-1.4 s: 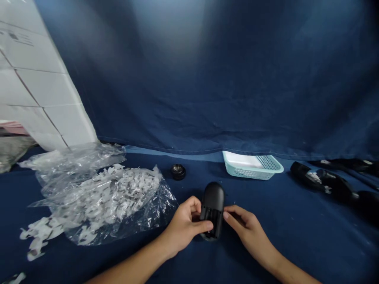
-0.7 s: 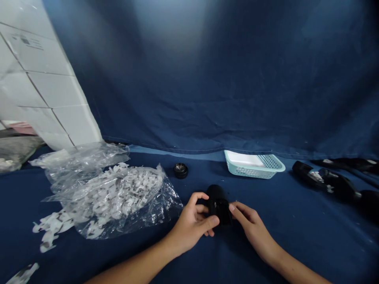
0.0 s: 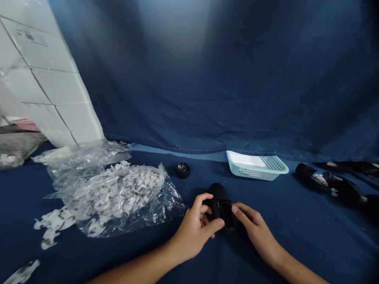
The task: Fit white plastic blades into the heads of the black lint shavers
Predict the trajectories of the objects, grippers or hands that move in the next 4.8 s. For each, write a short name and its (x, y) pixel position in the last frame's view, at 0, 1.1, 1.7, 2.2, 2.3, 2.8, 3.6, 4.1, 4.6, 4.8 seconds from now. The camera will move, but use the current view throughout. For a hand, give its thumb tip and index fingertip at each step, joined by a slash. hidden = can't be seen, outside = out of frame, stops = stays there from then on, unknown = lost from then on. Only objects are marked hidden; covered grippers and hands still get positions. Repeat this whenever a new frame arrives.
black lint shaver: (221, 207) (221, 201) (221, 197) (225, 198) (223, 200) (219, 196) (219, 201) (220, 195) stops
left hand: (223, 222)/(214, 199) (219, 218)/(218, 199) (218, 219)/(212, 208) (216, 220)/(219, 212) (216, 220)/(220, 215) (213, 219)/(218, 209) (218, 209)/(217, 204) (216, 214)/(218, 197) stops
right hand: (232, 206)/(225, 212) (233, 209)/(226, 210) (229, 215)/(225, 215) (226, 219)/(224, 218) (225, 220)/(223, 218) (224, 217)/(220, 213) (229, 210)/(224, 215) (228, 215)/(223, 208) (228, 214)/(221, 204) (228, 214)/(220, 204)

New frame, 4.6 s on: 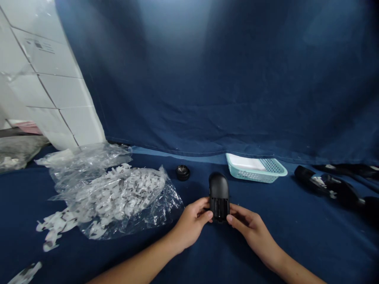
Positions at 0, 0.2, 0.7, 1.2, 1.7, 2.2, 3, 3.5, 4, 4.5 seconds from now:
left hand: (217, 213)/(220, 202) (216, 214)/(219, 201) (213, 216)/(218, 202) (210, 218)/(217, 207) (210, 218)/(215, 216) (209, 218)/(214, 216) (209, 218)/(216, 207) (213, 220)/(217, 213) (212, 221)/(215, 216) (212, 221)/(215, 212)
right hand: (228, 216)/(220, 206) (227, 216)/(220, 206) (228, 216)/(220, 207) (227, 217)/(220, 206) (227, 216)/(219, 206) (227, 216)/(220, 208) (228, 217)/(222, 206) (231, 215)/(229, 197) (221, 219)/(212, 200) (223, 197)/(217, 182)

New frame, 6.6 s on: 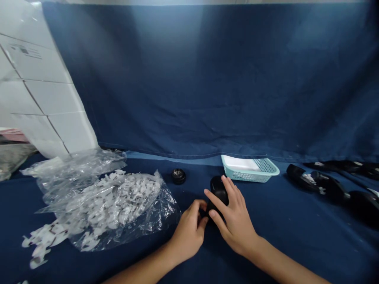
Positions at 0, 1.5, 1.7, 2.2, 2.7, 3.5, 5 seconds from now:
black lint shaver: (218, 196) (211, 197) (211, 197) (207, 198) (211, 198) (211, 203) (211, 203)
left hand: (205, 218)/(208, 209) (204, 215)/(205, 208) (204, 216)/(204, 208) (203, 210)/(204, 205) (206, 213)/(207, 207) (204, 208)/(206, 207) (206, 212)/(207, 206)
right hand: (214, 209)/(207, 191) (217, 208)/(221, 185) (217, 208)/(219, 186) (212, 218)/(211, 198) (211, 217)/(204, 199) (221, 204)/(221, 198) (213, 223)/(213, 191)

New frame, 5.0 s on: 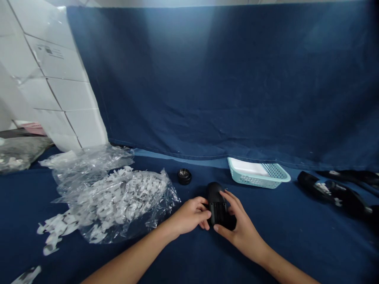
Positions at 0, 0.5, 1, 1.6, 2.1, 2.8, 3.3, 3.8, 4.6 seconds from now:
left hand: (212, 215)/(213, 208) (213, 213)/(211, 207) (216, 234)/(211, 199) (218, 234)/(207, 194) (208, 234)/(213, 207) (208, 206)/(209, 209) (202, 230)/(202, 213) (205, 230)/(202, 216) (212, 232)/(208, 198)
right hand: (219, 226)/(220, 193) (229, 227)/(220, 196) (229, 228)/(222, 194) (225, 229)/(221, 196) (232, 226)/(222, 197) (227, 206)/(226, 195) (235, 227)/(225, 194) (233, 230)/(224, 193) (219, 231)/(223, 193)

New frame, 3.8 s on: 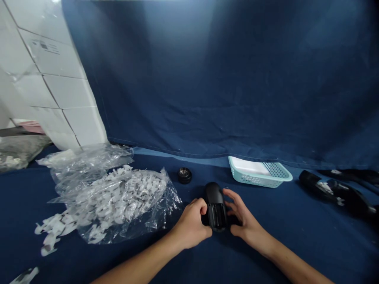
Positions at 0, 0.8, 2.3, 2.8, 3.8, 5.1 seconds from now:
black lint shaver: (216, 207) (216, 205) (216, 196) (218, 195) (219, 193) (213, 207)
left hand: (206, 230)/(202, 216) (213, 232)/(209, 198) (210, 208)/(211, 195) (210, 206)/(209, 207) (208, 205)/(208, 203) (208, 213)/(207, 202)
right hand: (234, 230)/(224, 192) (219, 231)/(224, 192) (226, 211)/(226, 197) (231, 204)/(231, 192) (232, 200)/(231, 195) (214, 232)/(216, 211)

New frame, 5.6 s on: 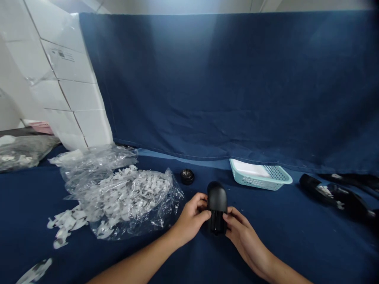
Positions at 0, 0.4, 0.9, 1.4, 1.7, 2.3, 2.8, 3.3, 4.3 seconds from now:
black lint shaver: (217, 207) (219, 209) (230, 207) (232, 215) (232, 216) (232, 220) (230, 220) (227, 223) (215, 221)
left hand: (211, 214)/(211, 204) (216, 215)/(214, 205) (227, 235)/(224, 211) (218, 220)/(212, 195) (218, 221)/(213, 195) (218, 227)/(211, 198) (221, 226)/(210, 198) (217, 222)/(209, 197) (214, 206)/(213, 211)
right hand: (225, 213)/(223, 216) (227, 211)/(223, 212) (233, 212)/(228, 211) (231, 211)/(225, 221) (232, 211)/(227, 226) (231, 216)/(224, 227) (231, 213)/(225, 234) (229, 213)/(223, 238) (248, 164)/(249, 160)

